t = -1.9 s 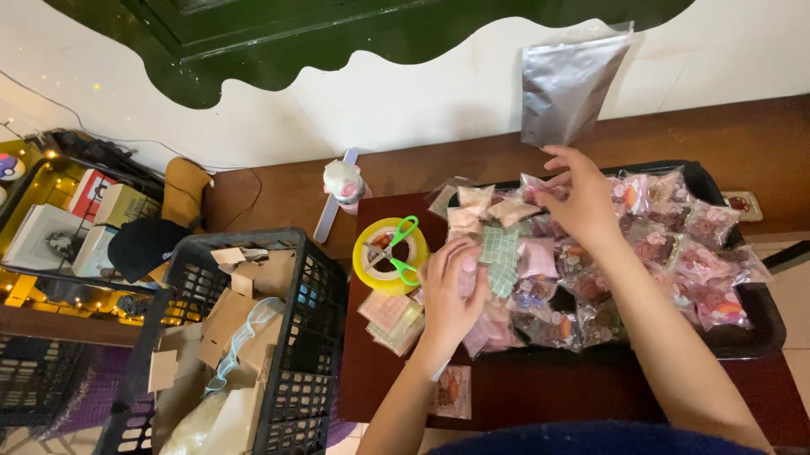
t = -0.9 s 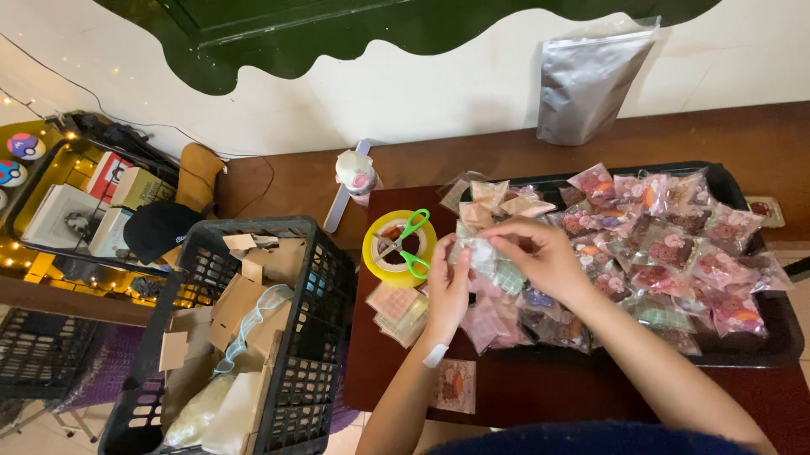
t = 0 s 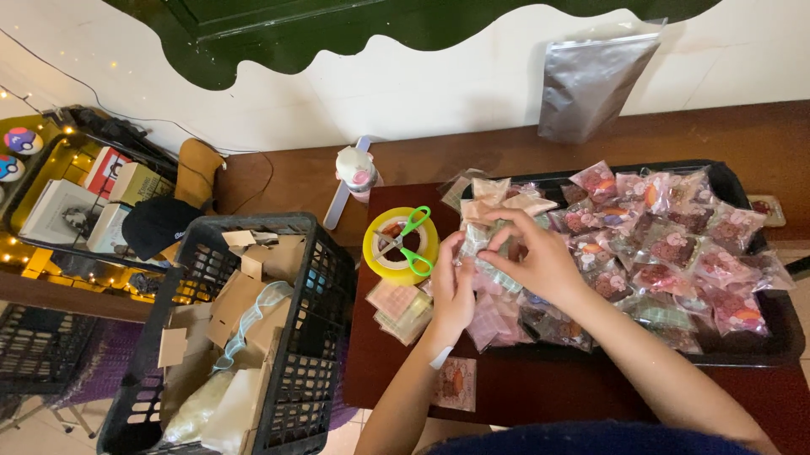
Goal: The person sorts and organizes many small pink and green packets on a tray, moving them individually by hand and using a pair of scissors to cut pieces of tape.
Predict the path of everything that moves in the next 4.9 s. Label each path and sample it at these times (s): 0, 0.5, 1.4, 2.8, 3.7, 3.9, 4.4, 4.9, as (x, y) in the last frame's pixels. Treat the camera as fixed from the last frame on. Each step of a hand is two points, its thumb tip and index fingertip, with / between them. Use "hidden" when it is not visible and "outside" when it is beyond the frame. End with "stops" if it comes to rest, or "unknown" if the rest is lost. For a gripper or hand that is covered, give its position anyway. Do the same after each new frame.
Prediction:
green-handled scissors: (405, 240) (405, 240) (405, 256) (414, 263) hidden hidden hidden hidden
small green checked packet: (477, 243) (476, 249) hidden hidden hidden hidden (441, 268) (441, 268)
left hand: (466, 257)/(464, 235) (488, 262)/(473, 236) (390, 291)/(378, 292) (391, 300)/(386, 297) stops
right hand: (484, 259)/(489, 215) (495, 247)/(496, 236) (422, 257)/(376, 247) (417, 255)/(413, 239) (405, 266)/(404, 263) (390, 276)/(389, 269) (392, 279)/(394, 272) (390, 282)/(392, 278)

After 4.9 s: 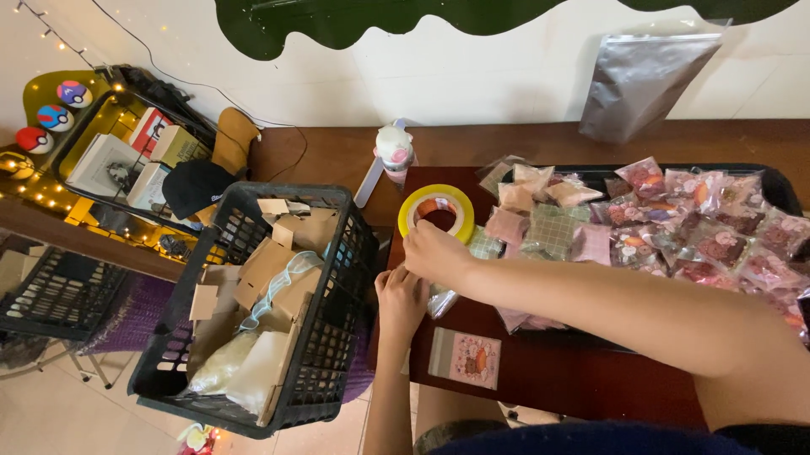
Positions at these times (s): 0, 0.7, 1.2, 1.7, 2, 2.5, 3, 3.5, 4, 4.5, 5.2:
pink checked packet: hidden hidden hidden hidden hidden hidden (584, 170) (565, 209) (553, 219) (561, 229) (551, 235)
left hand: (425, 279)/(423, 270) (423, 280)/(421, 272) (412, 275)/(405, 275) (414, 264)/(409, 260) (474, 239)/(470, 228) (532, 232)/(529, 218) (528, 230)/(523, 208) (536, 239)/(526, 210) (538, 247)/(517, 212) (530, 242)/(514, 220) (547, 249)/(520, 220)
right hand: (428, 257)/(431, 253) (432, 259)/(440, 259) (468, 229)/(447, 196) (453, 235)/(438, 204) (573, 162)/(572, 150) (567, 187)/(579, 176) (595, 176)/(608, 166) (565, 242)/(576, 225) (560, 248)/(568, 234) (567, 256)/(568, 251) (563, 267)/(564, 257)

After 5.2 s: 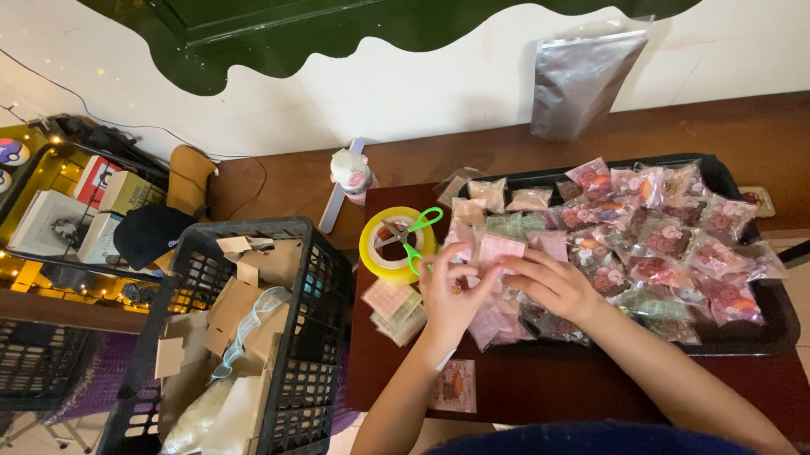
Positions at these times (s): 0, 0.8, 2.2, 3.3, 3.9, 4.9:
green-handled scissors: (410, 239) (410, 239) (410, 239) (410, 239) (410, 239) (417, 223)
pink checked packet: (500, 252) (498, 257) (486, 272) (486, 272) (486, 272) hidden
left hand: (496, 267)/(465, 243) (501, 273)/(483, 256) (509, 272)/(480, 218) (493, 262)/(470, 219) (369, 291)/(362, 272) (408, 299)/(400, 301)
right hand: (516, 281)/(514, 273) (504, 276)/(499, 234) (581, 248)/(576, 226) (586, 227)/(600, 196) (565, 240)/(574, 218) (414, 258)/(413, 249)

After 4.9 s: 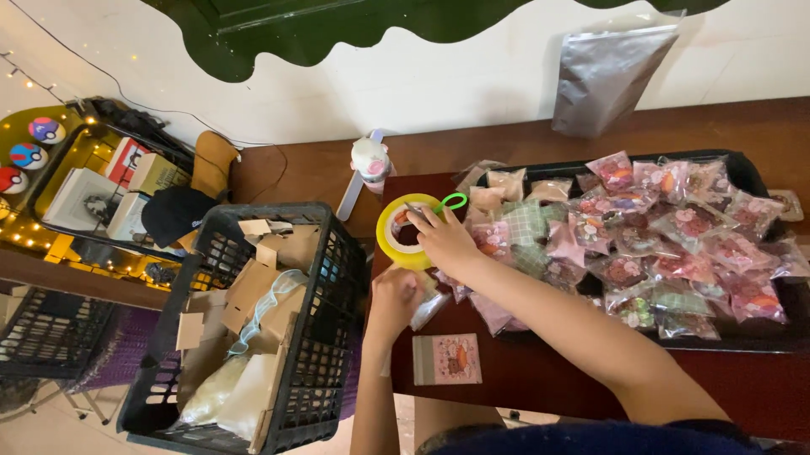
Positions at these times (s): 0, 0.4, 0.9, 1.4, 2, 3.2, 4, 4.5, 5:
green-handled scissors: (435, 212) (429, 213) (420, 217) (410, 264) (411, 273) (399, 245) (410, 261) (407, 277) (416, 261)
left hand: (424, 286)/(416, 287) (415, 286)/(405, 287) (413, 287)/(401, 289) (414, 286)/(402, 286) (411, 285)/(404, 284) (406, 283)/(403, 287) (404, 287)/(404, 282) (406, 289)/(402, 288) (402, 285)/(398, 296)
right hand: (430, 247)/(430, 238) (421, 243)/(409, 212) (433, 211)/(425, 207) (421, 237)/(420, 234) (408, 245)/(409, 239) (422, 257)/(412, 237) (416, 236)/(418, 237) (408, 253)/(406, 246) (430, 249)/(418, 235)

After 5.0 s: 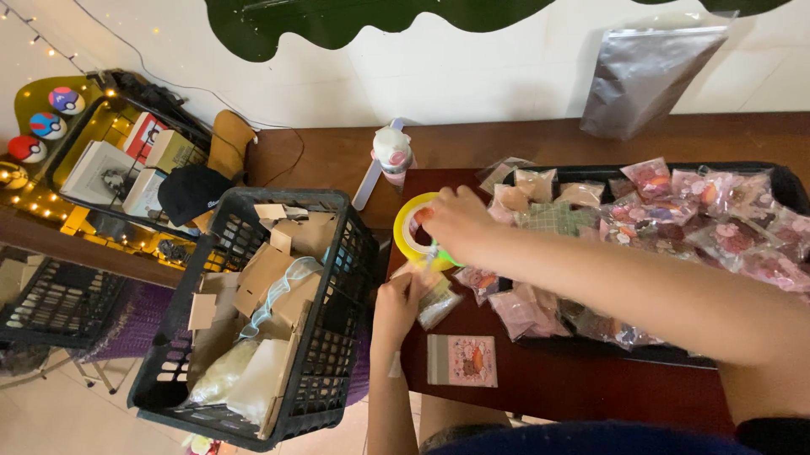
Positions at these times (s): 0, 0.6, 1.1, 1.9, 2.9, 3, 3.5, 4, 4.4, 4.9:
green-handled scissors: (435, 253) (442, 244) (454, 230) stops
pale peach packet: hidden hidden hidden (593, 245) (566, 255) (564, 257) (552, 265) (547, 264) stops
left hand: (418, 276)/(413, 287) (393, 264)/(399, 274) (413, 267)/(412, 266) (414, 269)/(412, 271) (532, 271)/(531, 260) (532, 273)/(527, 257) (536, 277)/(525, 254) (528, 274)/(514, 253) (529, 273)/(518, 249) (503, 255)/(501, 243)
right hand: (450, 242)/(438, 226) (460, 264)/(445, 219) (596, 239)/(605, 211) (608, 289)/(613, 280) (594, 264)/(578, 243) (591, 267)/(576, 242) (577, 273)/(560, 248) (575, 276)/(558, 252) (574, 276)/(558, 252) (551, 321)/(532, 295)

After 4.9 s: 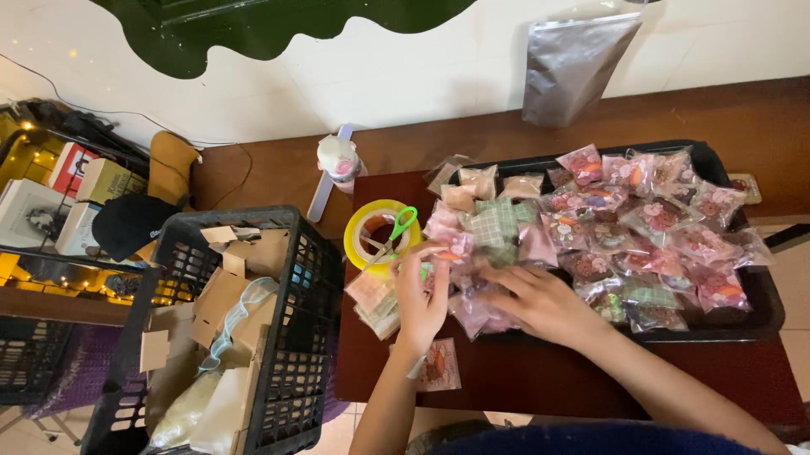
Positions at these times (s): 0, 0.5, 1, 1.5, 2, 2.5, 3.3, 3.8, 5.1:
small beige packet: (523, 187) (523, 187) (517, 187) (525, 187) (489, 229) (482, 243) (521, 179) (517, 166) (516, 178)
plain pink packet: (537, 245) (537, 245) (537, 245) (537, 245) (537, 245) (537, 245) (537, 245) (537, 245) (524, 259)
left hand: (445, 260)/(442, 248) (456, 264)/(455, 257) (469, 277)/(460, 260) (452, 254)/(442, 244) (449, 259)/(450, 256) (454, 263)/(454, 259) (460, 265)/(456, 265) (461, 265)/(457, 265) (468, 268)/(463, 268)
right hand: (501, 317)/(480, 295) (532, 200)/(526, 181) (531, 194)/(522, 179) (558, 182)/(547, 175) (509, 233)/(507, 210) (502, 250)/(499, 227) (530, 197)/(522, 186) (526, 165)/(524, 152) (527, 287)/(527, 231)

